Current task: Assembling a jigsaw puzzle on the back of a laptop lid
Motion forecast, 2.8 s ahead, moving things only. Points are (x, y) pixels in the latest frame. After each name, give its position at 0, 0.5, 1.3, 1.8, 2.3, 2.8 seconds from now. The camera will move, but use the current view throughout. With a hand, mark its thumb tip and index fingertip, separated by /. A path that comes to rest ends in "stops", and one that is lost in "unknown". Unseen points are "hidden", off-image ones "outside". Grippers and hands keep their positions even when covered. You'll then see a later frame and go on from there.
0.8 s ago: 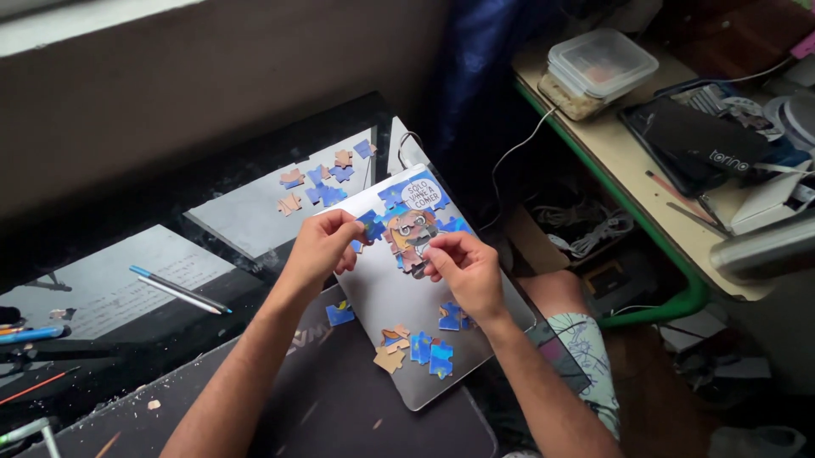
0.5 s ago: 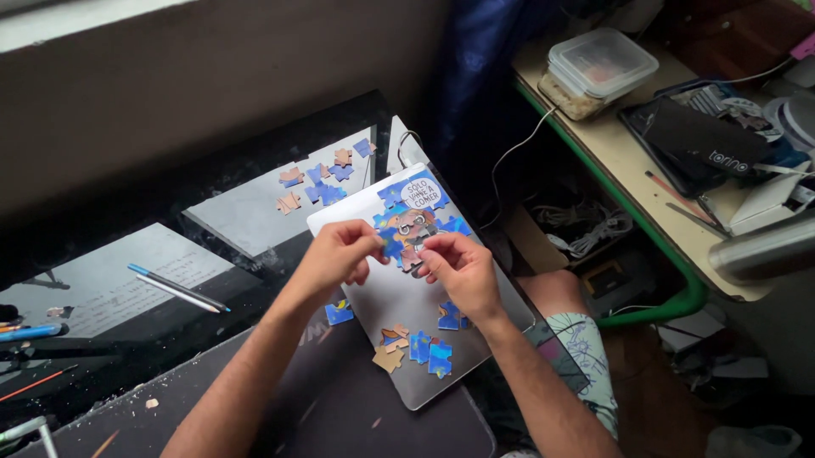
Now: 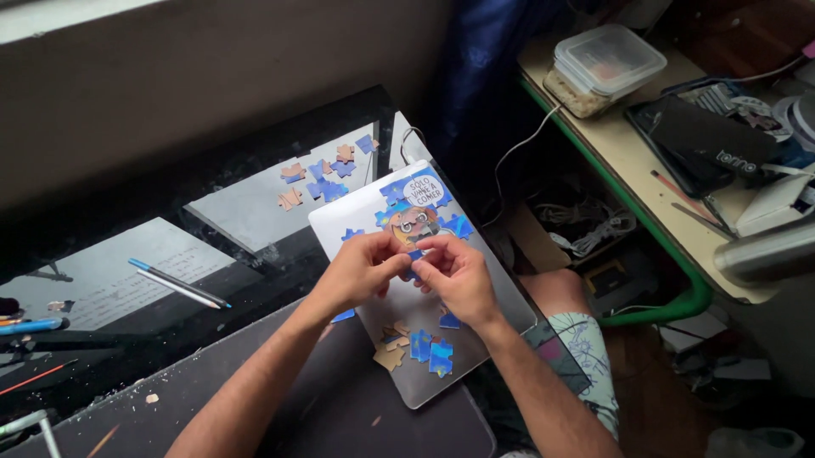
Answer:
blue jigsaw puzzle piece: (413, 260) (344, 208) (350, 209) (351, 213) (348, 219) (347, 226)
left hand: (412, 259)/(411, 263) (333, 207)/(334, 205) (342, 203)/(340, 196) (350, 222)/(349, 211) (343, 234)/(346, 190) (342, 223)/(339, 200)
right hand: (412, 265)/(414, 243) (432, 248)/(427, 242) (440, 242)/(435, 236) (460, 230)/(455, 227) stops

